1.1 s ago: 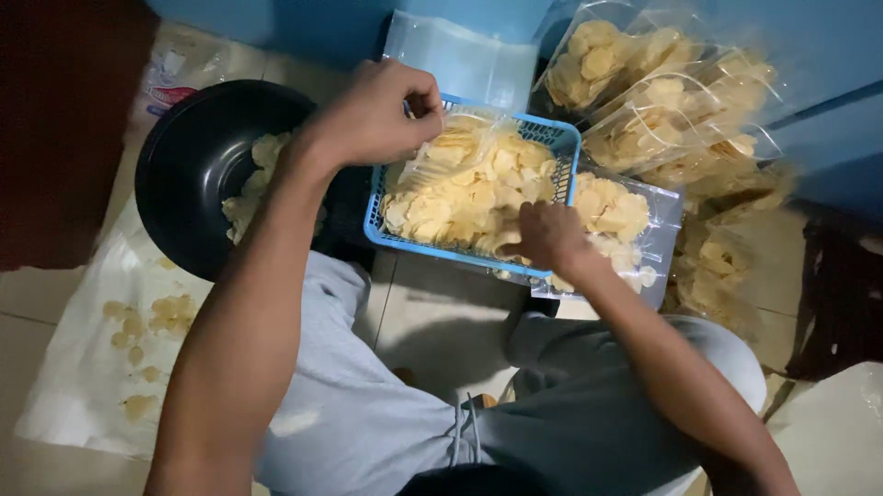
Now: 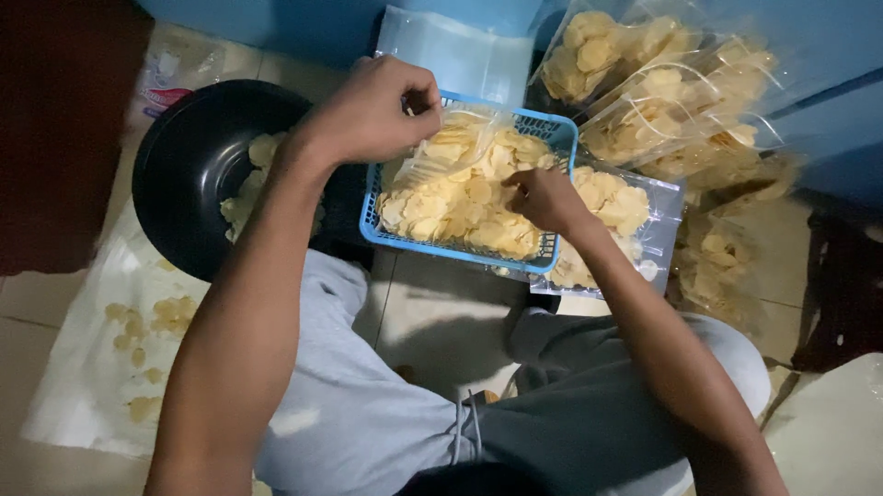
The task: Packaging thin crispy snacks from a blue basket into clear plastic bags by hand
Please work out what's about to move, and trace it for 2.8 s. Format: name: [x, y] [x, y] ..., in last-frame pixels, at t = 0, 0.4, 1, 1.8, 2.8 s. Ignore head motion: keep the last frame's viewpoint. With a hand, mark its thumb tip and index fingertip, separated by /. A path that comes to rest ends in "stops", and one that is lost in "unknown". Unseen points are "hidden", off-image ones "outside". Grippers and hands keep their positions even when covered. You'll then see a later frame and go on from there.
pinch of thin yellow chips: hidden hidden [520, 205] [497, 132] hidden
right hand: [513, 200]/[506, 185] [526, 187]/[521, 173] [510, 205]/[511, 206] [483, 127]/[482, 127] [459, 158]/[482, 170]

